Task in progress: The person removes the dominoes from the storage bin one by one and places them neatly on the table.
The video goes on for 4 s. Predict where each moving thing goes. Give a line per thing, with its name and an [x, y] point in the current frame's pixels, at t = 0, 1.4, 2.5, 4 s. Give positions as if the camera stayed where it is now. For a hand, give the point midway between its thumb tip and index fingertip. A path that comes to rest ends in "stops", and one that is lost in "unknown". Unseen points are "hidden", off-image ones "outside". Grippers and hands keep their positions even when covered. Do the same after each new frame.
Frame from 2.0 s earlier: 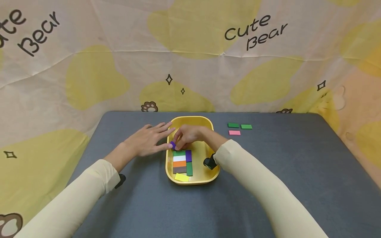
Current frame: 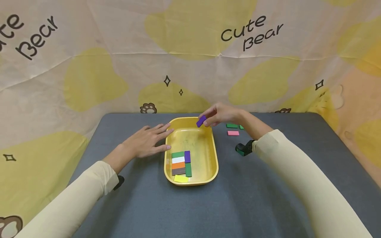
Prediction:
purple domino: [201, 122] [245, 129] [248, 134] [246, 133]
right hand: [199, 123] [244, 130] [249, 132] [248, 133]

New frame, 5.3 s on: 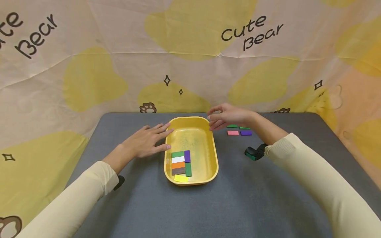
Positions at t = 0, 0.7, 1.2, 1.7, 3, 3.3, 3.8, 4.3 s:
right hand: [205, 117] [191, 135] [184, 144] [179, 144] [178, 146] [179, 148] [180, 150] [175, 152]

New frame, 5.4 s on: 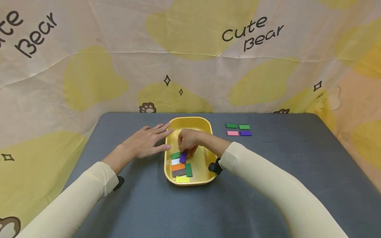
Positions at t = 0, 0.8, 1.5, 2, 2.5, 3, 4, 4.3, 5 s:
purple domino: [183, 157] [203, 133] [233, 125] [245, 133] [247, 138] stops
right hand: [178, 150] [198, 128] [231, 121] [243, 129] [248, 134] [249, 136] [229, 118] [215, 118] [196, 128]

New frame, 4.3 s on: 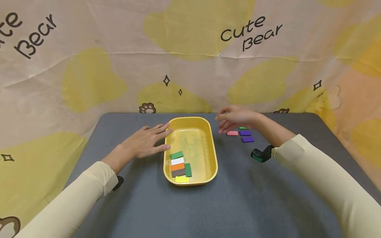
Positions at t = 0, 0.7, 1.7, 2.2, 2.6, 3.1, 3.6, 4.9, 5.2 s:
green domino: [177, 155] [177, 155] [177, 155] [177, 155] [176, 156] [175, 155] [175, 155] [178, 149] [187, 137]
right hand: [214, 118] [196, 128] [181, 139] [175, 145] [173, 149] [174, 153] [175, 154] [177, 146] [186, 135]

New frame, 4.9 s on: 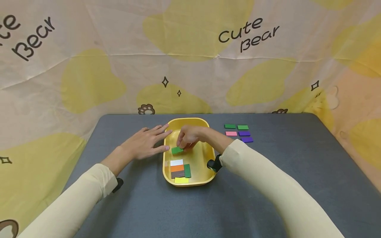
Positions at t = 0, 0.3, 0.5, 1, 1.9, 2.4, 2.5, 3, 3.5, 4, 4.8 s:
green domino: [177, 150] [186, 138] [193, 130] [216, 124] [232, 136] [233, 139] stops
right hand: [177, 148] [185, 136] [193, 129] [216, 123] [232, 134] [234, 137] [234, 137] [233, 138] [233, 137] [225, 124] [196, 131]

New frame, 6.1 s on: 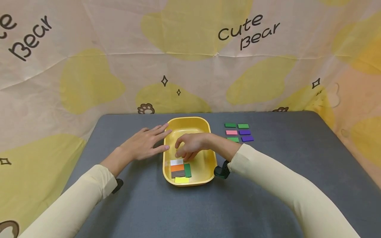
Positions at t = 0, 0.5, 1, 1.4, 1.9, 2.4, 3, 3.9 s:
white domino: [176, 162] [175, 162] [171, 162] [171, 162] [176, 156] [187, 142] [203, 129] [233, 134]
right hand: [173, 153] [172, 158] [170, 165] [170, 165] [177, 158] [188, 144] [204, 130] [233, 132]

